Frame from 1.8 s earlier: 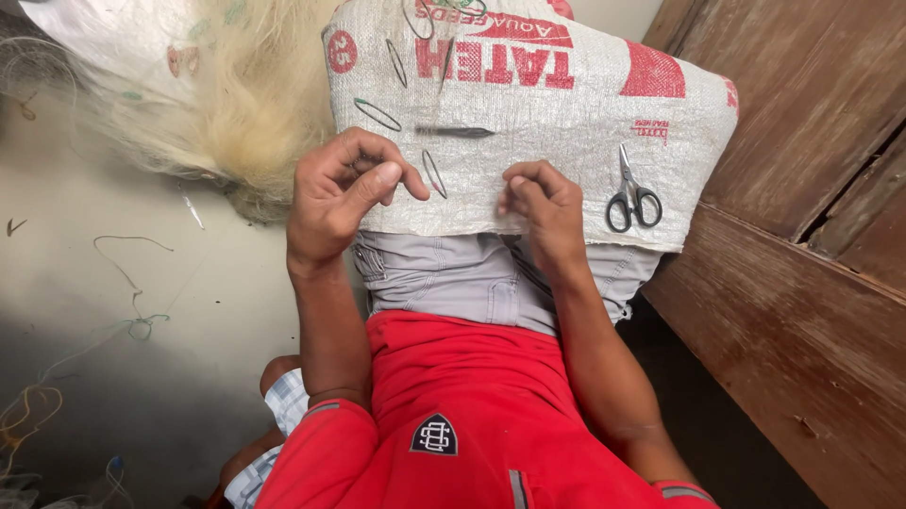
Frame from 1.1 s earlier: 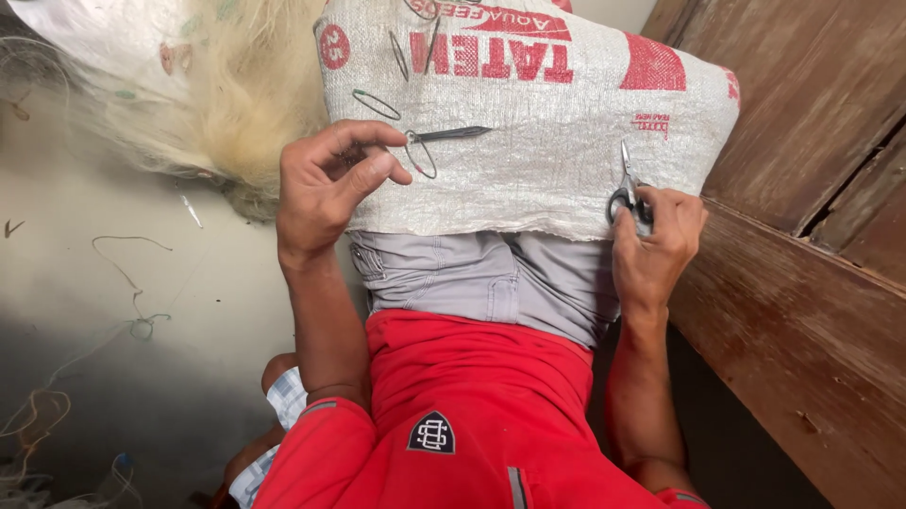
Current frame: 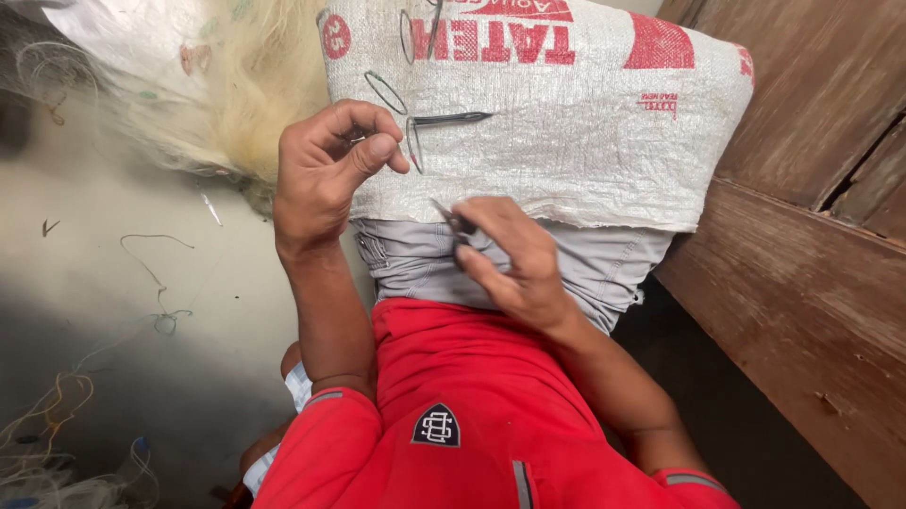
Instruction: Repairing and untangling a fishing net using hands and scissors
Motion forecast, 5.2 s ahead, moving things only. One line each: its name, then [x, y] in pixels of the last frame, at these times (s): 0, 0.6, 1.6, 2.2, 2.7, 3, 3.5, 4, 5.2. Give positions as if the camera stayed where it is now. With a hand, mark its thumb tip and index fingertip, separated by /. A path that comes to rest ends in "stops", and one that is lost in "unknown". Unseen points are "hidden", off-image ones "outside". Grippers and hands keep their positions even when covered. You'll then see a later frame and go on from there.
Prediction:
small black-handled scissors: [457, 230] [426, 181] [429, 206] [430, 199] [427, 192] [424, 194] [419, 209] [430, 217] [403, 198]
clear fishing net with metal rings: [401, 88] [399, 85] [408, 82] [406, 80] [402, 82] [403, 84] [398, 87] [364, 87] [351, 68]
left hand: [394, 141]/[399, 139] [390, 140]/[393, 128] [410, 145]/[406, 133] [412, 148]/[408, 137] [411, 146]/[403, 135] [410, 149]/[405, 135] [413, 154]/[408, 140] [403, 164]/[399, 142] [363, 115]/[359, 103]
right hand: [454, 248]/[452, 206] [432, 210]/[430, 160] [428, 230]/[430, 176] [423, 223]/[427, 169] [416, 218]/[428, 164] [412, 220]/[425, 169] [424, 226]/[431, 174] [458, 219]/[476, 172] [450, 226]/[464, 172]

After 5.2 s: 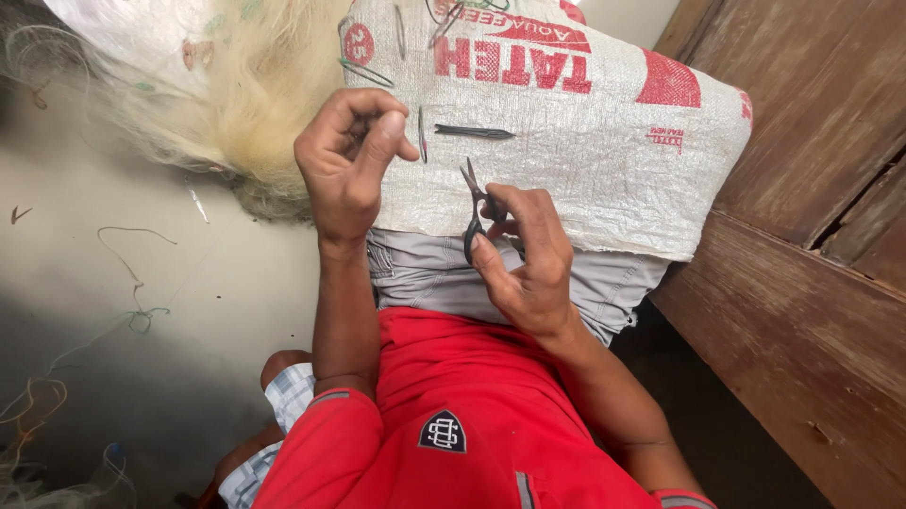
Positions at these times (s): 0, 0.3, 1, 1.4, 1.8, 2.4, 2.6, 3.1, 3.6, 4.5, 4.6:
small black-handled scissors: [478, 205] [480, 200] [468, 213] hidden hidden [578, 163] [584, 178] [575, 212] stops
black netting needle: [474, 131] [474, 131] [474, 131] [474, 131] [474, 131] [474, 131] [474, 131] [478, 128] [601, 138] [488, 187] [488, 182]
clear fishing net with metal rings: [394, 78] [396, 79] [408, 92] [425, 109] [430, 110] [423, 99] [407, 80] [421, 79] [423, 82] [454, 112] [443, 111]
left hand: [399, 123]/[397, 111] [385, 112]/[390, 101] [417, 151]/[435, 157] [442, 175]/[452, 169] [451, 172]/[456, 164] [413, 146]/[423, 152] [384, 134]/[392, 134] [405, 141]/[410, 127] [421, 141]/[430, 140] [408, 162]/[473, 165] [397, 202]/[477, 166]
right hand: [472, 235]/[492, 185] [476, 235]/[492, 186] [462, 230]/[478, 182] [466, 228]/[490, 178] [470, 224]/[503, 173] [563, 183]/[587, 158] [576, 190]/[586, 185] [515, 126]/[504, 118] [602, 174]/[596, 155] [526, 170]/[510, 154] [526, 165]/[510, 150]

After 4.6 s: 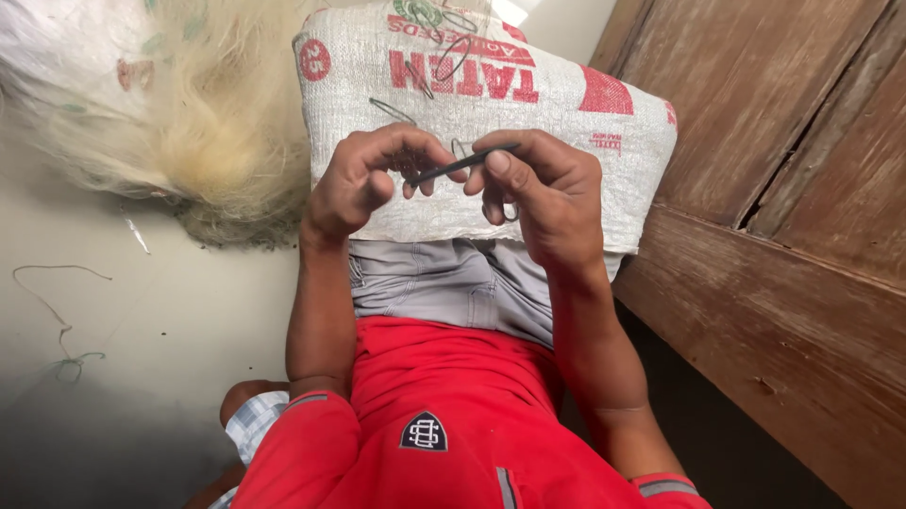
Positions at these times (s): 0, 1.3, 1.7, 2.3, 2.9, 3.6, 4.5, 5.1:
black netting needle: [462, 164] hidden [472, 147] [505, 151] [513, 196] [556, 199] [575, 153] [667, 132]
left hand: [377, 186]/[447, 159] [418, 159]/[415, 158] [416, 164]/[413, 163] [395, 157]/[394, 159] [409, 156]/[410, 161] [413, 165]/[410, 158] [401, 188]/[392, 175] [407, 182]/[405, 172]
right hand: [493, 152]/[477, 140] [531, 148]/[520, 151] [554, 140]/[551, 140] [497, 165]/[476, 150] [516, 162]/[500, 190] [555, 178]/[533, 190] [570, 153]/[564, 153] [647, 132]/[639, 127]

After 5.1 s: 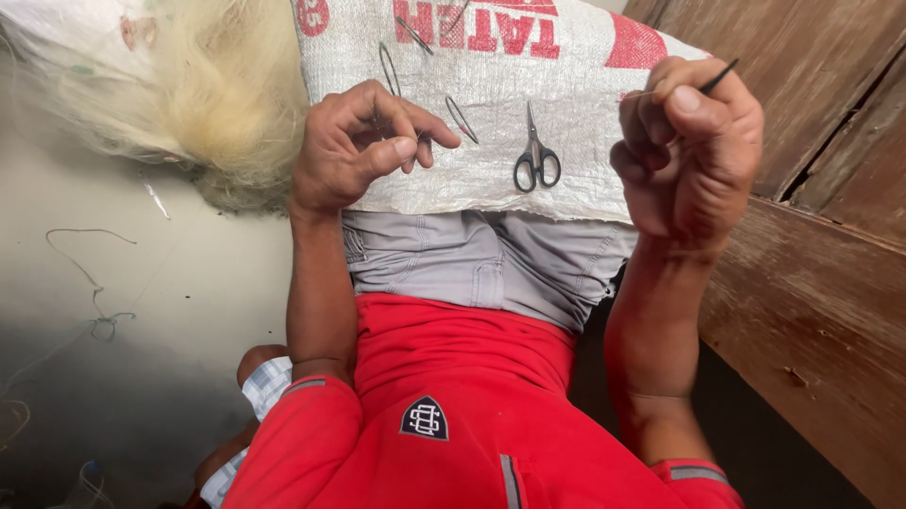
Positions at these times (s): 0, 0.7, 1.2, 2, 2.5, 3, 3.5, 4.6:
black netting needle: [711, 85] [745, 90] [762, 89] [455, 156] [445, 148] [435, 135] [471, 181] [512, 181]
left hand: [408, 153]/[405, 143] [402, 156]/[395, 145] [398, 161]/[391, 150] [416, 160]/[403, 150] [435, 153]/[428, 148] [438, 154]/[435, 142] [427, 141]/[420, 141] [410, 133]/[404, 140]
right hand: [680, 94]/[671, 88] [718, 99]/[711, 99] [736, 92]/[729, 96] [468, 168]/[446, 143] [455, 145]/[448, 129] [399, 148]/[391, 142] [484, 188]/[468, 171] [506, 237]/[498, 222]

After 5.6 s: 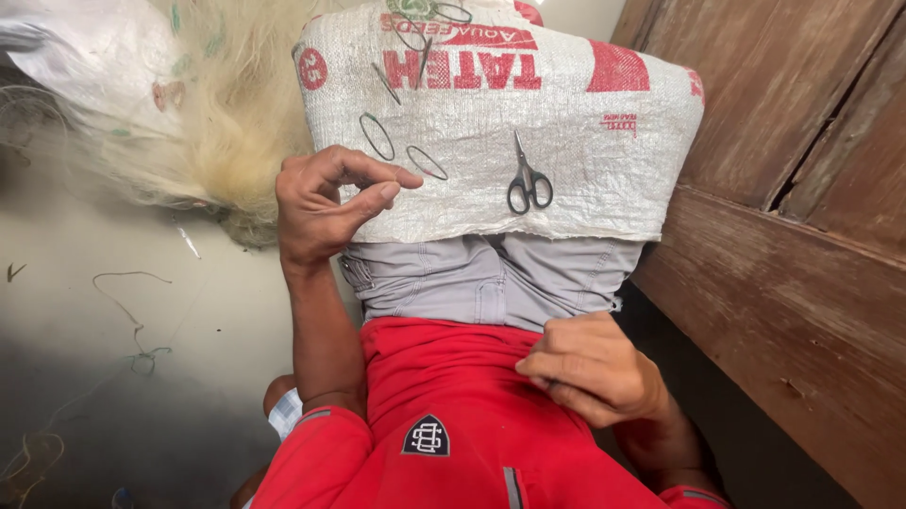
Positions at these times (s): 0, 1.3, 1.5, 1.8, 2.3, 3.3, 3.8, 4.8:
black netting needle: [549, 382] [656, 197] [661, 142] [567, 121] [367, 77] [530, 393] [397, 349] [401, 181]
clear fishing net with metal rings: [396, 120] [356, 125] [345, 120] [344, 111] [346, 120] [385, 98] [376, 106] [369, 116]
left hand: [395, 193]/[386, 186] [330, 197]/[334, 187] [334, 195]/[338, 188] [372, 183]/[350, 173] [325, 151]/[336, 172] [393, 181]/[371, 170] [353, 153]/[366, 165] [352, 191]/[361, 199]
right hand: [542, 379]/[522, 370] [646, 214]/[634, 211] [652, 155]/[640, 153] [512, 340]/[493, 338] [351, 107]/[346, 42] [512, 382]/[501, 368] [366, 333]/[348, 318] [411, 180]/[390, 168]

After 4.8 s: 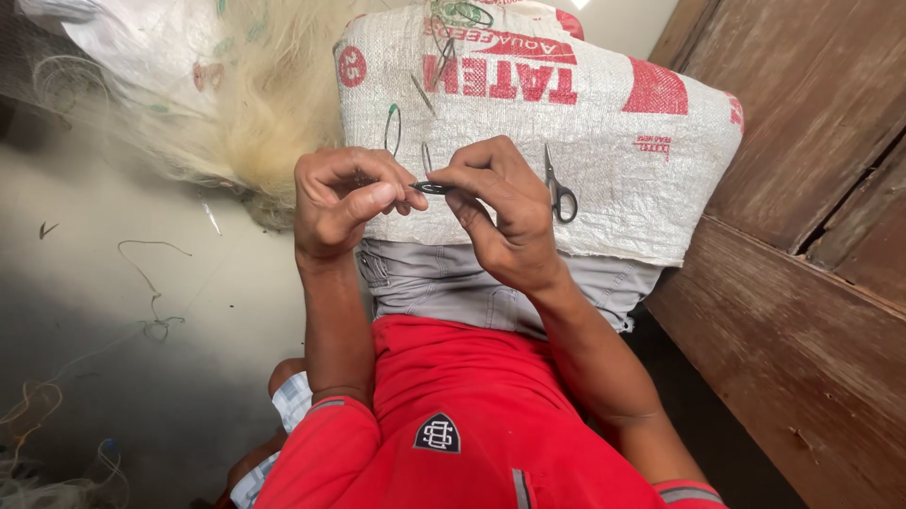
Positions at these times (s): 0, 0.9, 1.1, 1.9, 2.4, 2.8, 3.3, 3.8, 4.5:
black netting needle: [439, 188] [563, 203] [503, 212] [457, 204] [451, 210] [446, 202] [465, 203] [525, 222] [524, 332]
left hand: [389, 193]/[395, 201] [415, 181]/[424, 180] [402, 187]/[406, 199] [396, 208]/[401, 218] [395, 211]/[400, 218] [408, 205]/[411, 213] [421, 176]/[428, 187] [406, 195]/[401, 191] [392, 205]/[389, 202]
right hand: [449, 188]/[430, 175] [565, 216]/[570, 192] [505, 221]/[483, 208] [450, 201]/[440, 193] [446, 206]/[436, 199] [446, 200]/[440, 185] [469, 216]/[462, 197] [506, 229]/[499, 215] [507, 334]/[497, 334]

